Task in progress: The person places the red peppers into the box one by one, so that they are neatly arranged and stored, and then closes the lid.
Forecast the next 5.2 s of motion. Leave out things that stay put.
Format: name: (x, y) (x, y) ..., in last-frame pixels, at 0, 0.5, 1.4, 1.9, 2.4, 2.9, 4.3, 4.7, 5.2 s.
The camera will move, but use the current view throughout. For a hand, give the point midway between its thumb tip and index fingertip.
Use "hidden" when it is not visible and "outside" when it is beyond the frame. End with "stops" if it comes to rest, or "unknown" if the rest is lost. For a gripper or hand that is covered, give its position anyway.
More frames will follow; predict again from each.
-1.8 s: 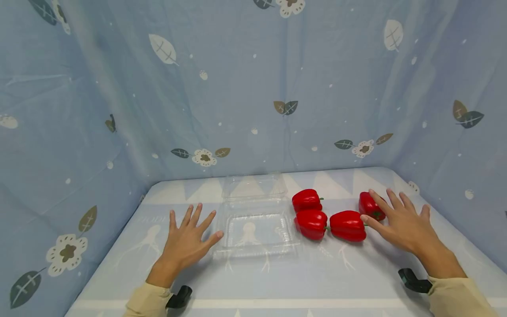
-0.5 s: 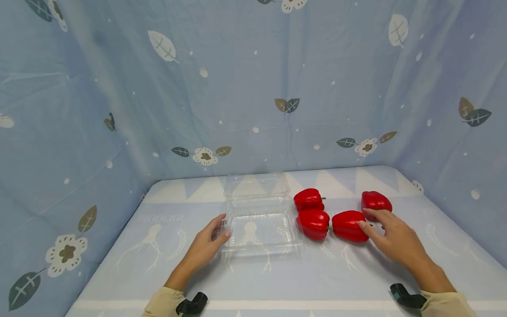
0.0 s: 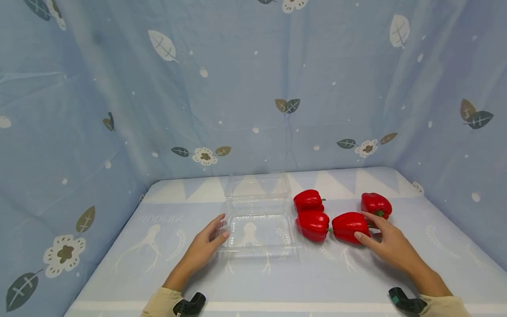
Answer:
red bell pepper: (350, 227) (350, 227) (357, 223) (353, 215) (342, 205) (328, 197) (286, 197) (278, 202) (267, 203)
right hand: (357, 226) (355, 227) (365, 215) (359, 205) (346, 194) (333, 186) (288, 188) (277, 195) (265, 196)

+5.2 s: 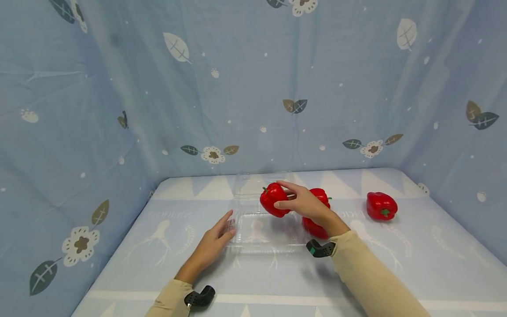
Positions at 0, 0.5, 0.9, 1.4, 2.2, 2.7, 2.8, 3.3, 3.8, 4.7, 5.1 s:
red bell pepper: (275, 200) (262, 203) (256, 205) (254, 209) (252, 213) stops
right hand: (273, 193) (261, 196) (256, 201) (251, 206) (249, 211) (246, 213) (246, 213) (248, 211) (251, 212) (281, 200) (306, 200)

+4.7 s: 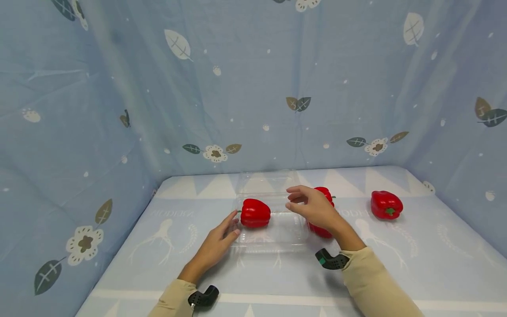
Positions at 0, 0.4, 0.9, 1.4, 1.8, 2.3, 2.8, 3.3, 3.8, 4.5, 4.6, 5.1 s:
red bell pepper: (320, 228) (320, 228) (320, 228) (320, 228) (320, 228) (322, 221) (325, 221) (328, 219) (332, 218) (333, 214) (332, 212) (336, 208)
right hand: (284, 199) (310, 199) (327, 202) (328, 212) (325, 219) (326, 223) (328, 221) (331, 219) (334, 215) (334, 214) (335, 213) (339, 207)

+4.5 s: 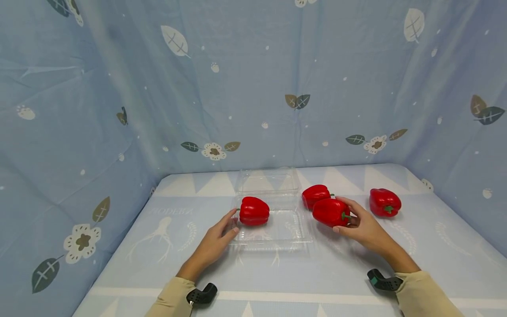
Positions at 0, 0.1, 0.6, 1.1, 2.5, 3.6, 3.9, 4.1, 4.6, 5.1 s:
red bell pepper: (331, 212) (331, 211) (333, 207) (336, 207) (325, 195) (316, 193) (314, 192) (314, 192) (308, 192) (303, 190)
right hand: (333, 213) (334, 211) (337, 206) (338, 205) (324, 188) (312, 185) (311, 185) (311, 183) (307, 185) (300, 183)

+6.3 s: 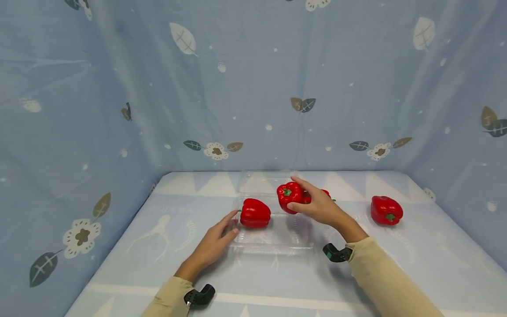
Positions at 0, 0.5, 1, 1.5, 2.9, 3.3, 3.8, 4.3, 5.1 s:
red bell pepper: (291, 197) (289, 198) (287, 203) (286, 209) (285, 214) stops
right hand: (286, 191) (284, 194) (281, 200) (278, 206) (278, 212) (277, 213) (283, 204) (312, 192) (331, 193)

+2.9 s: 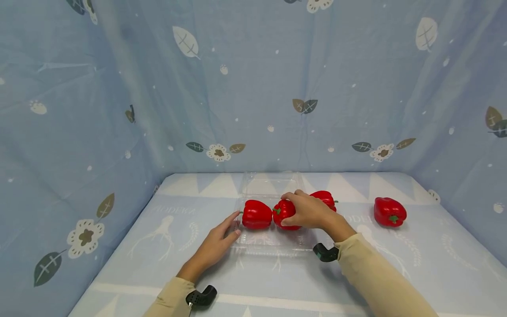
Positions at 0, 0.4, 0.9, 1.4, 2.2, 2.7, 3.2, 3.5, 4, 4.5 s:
right hand: (280, 213) (279, 214) (285, 205) (314, 193) (334, 194) (331, 196) (328, 198) (326, 199) stops

